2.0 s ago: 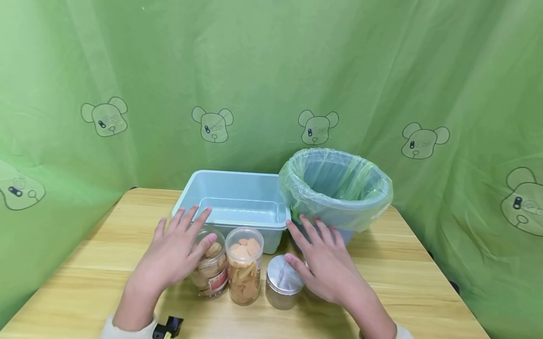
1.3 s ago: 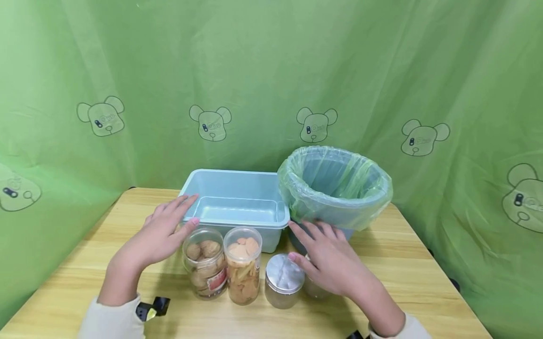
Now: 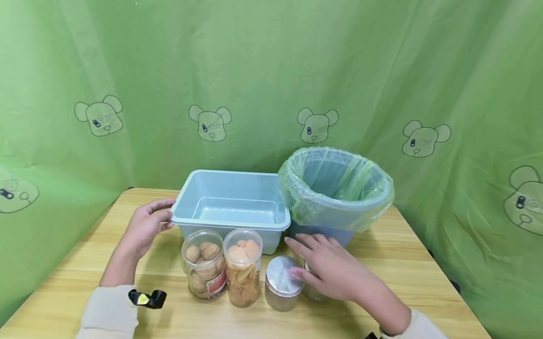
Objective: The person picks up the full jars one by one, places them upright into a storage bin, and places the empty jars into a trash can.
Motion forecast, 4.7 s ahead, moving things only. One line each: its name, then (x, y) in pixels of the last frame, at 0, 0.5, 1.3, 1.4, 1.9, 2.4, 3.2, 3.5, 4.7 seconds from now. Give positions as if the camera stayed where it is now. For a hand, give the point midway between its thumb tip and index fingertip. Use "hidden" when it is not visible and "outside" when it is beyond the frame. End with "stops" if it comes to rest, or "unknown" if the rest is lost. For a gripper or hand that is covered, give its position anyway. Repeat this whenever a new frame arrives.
tall clear jar of biscuits: (243, 268) (243, 268) (243, 268) (243, 268) (243, 268) (242, 271) (245, 259) (244, 243) (242, 177)
right hand: (302, 253) (282, 243) (246, 244) (243, 247) (241, 254) (241, 256) (249, 247) (247, 223) (241, 155)

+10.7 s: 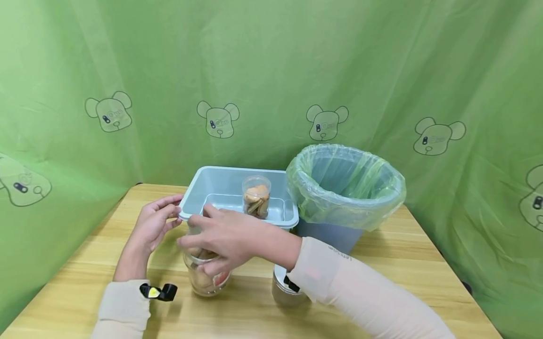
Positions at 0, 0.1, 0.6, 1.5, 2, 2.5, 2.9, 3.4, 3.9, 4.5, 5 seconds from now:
clear jar of walnuts with red label: (208, 261) (207, 257) (202, 227) (211, 187) (218, 188) (221, 197) (219, 200) stops
right hand: (206, 254) (206, 251) (199, 217) (209, 173) (215, 176) (219, 190) (218, 196) (220, 202) (221, 202) (220, 200) (219, 195)

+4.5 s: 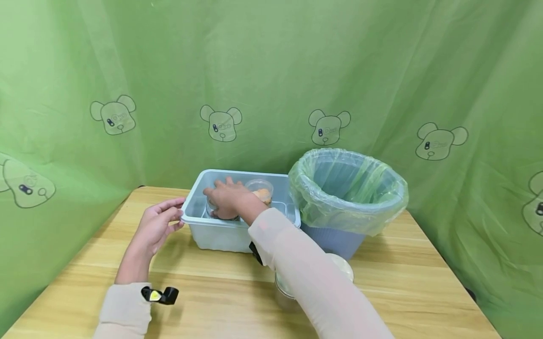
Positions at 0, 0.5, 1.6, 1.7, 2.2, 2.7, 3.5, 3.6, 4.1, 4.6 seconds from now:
left hand: (199, 205) (199, 205) (198, 206) (199, 206) (198, 205) (199, 205) (198, 205) (198, 205) (198, 205) (198, 193)
right hand: (222, 203) (221, 198) (233, 182) (237, 182) (269, 185) (316, 186) (400, 173) (407, 174) (421, 177) (412, 182)

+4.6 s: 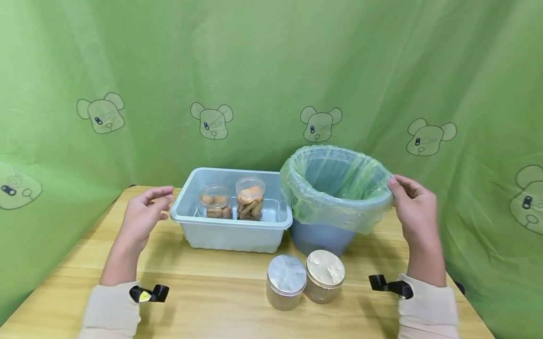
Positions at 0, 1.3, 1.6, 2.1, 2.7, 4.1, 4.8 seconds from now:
empty jar with silver lid: (286, 282) (286, 282) (286, 282) (287, 285) (285, 282) (286, 191) (302, 156)
left hand: (189, 192) (296, 248) (306, 272) (309, 281) (309, 278) (310, 184) (326, 147)

